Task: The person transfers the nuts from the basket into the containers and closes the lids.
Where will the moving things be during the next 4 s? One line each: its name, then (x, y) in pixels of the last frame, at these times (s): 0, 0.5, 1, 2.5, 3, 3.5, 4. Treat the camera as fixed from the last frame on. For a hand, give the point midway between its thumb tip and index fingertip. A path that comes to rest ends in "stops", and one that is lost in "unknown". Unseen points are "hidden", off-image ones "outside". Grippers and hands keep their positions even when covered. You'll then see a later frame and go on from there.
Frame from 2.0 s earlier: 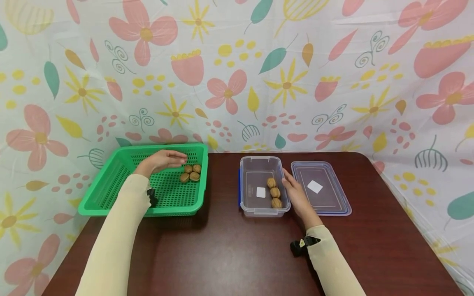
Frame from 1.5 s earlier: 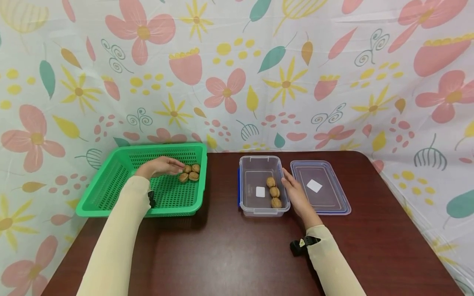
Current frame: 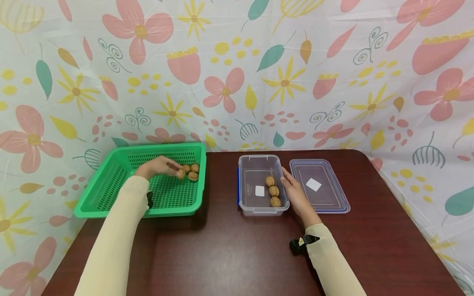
brown walnut: (181, 173) (179, 163) (181, 153) (216, 135) (236, 139) (252, 159) (267, 180)
left hand: (189, 171) (186, 160) (188, 150) (222, 131) (241, 137) (259, 157) (275, 177)

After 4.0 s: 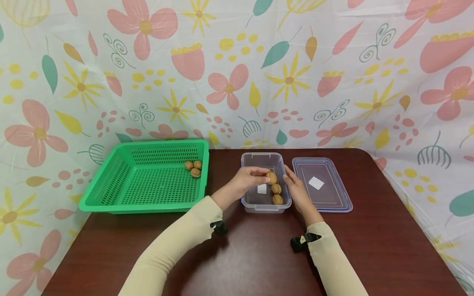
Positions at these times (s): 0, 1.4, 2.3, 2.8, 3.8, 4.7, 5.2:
brown walnut: (270, 178) (252, 190) stops
left hand: (278, 175) (280, 183) (267, 142) (225, 127) (196, 153) (197, 165) (198, 165)

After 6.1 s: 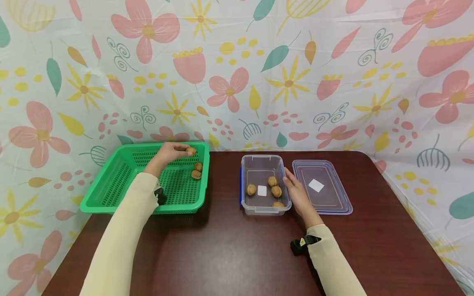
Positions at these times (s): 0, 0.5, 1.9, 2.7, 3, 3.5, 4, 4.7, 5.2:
brown walnut: (191, 151) (199, 142) (255, 152) (276, 189) (278, 192) (277, 197) (273, 198) stops
left hand: (198, 150) (207, 141) (263, 152) (285, 187) (286, 191) (287, 193) (284, 187) (267, 158) (231, 137)

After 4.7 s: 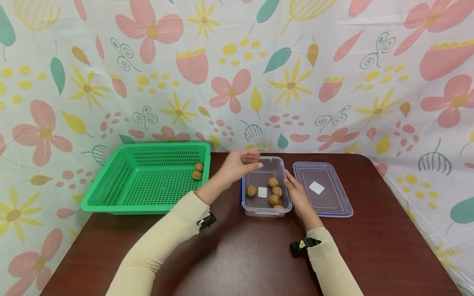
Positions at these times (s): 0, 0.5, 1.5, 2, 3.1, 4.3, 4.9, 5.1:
brown walnut: (199, 167) (199, 167) (199, 167) (199, 167) (195, 161) (208, 135) (226, 129) (234, 129)
left hand: (269, 159) (233, 138) (202, 151) (205, 164) (203, 160) (215, 134) (234, 128) (242, 128)

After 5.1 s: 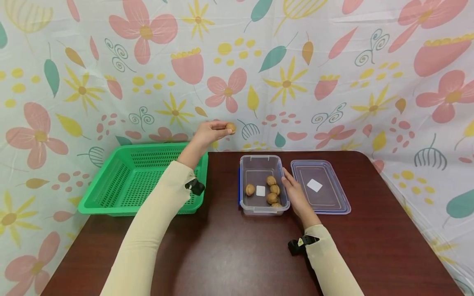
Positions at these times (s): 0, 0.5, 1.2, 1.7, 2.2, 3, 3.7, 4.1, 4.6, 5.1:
brown walnut: (230, 128) (247, 132) (263, 151) (270, 164) (271, 169) stops
left hand: (238, 127) (254, 132) (270, 150) (277, 163) (279, 167) (275, 166) (277, 157) (276, 142) (251, 123) (216, 122)

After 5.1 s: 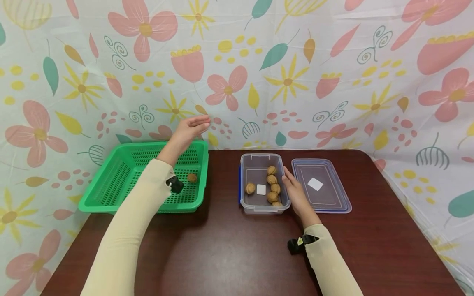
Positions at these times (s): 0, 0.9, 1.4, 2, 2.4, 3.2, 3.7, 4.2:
brown walnut: (192, 178) (192, 178) (192, 178) (192, 178) (192, 172) (191, 157) (198, 145) (208, 135)
left hand: (217, 121) (201, 161) (200, 172) (200, 176) (201, 170) (198, 155) (205, 144) (215, 134)

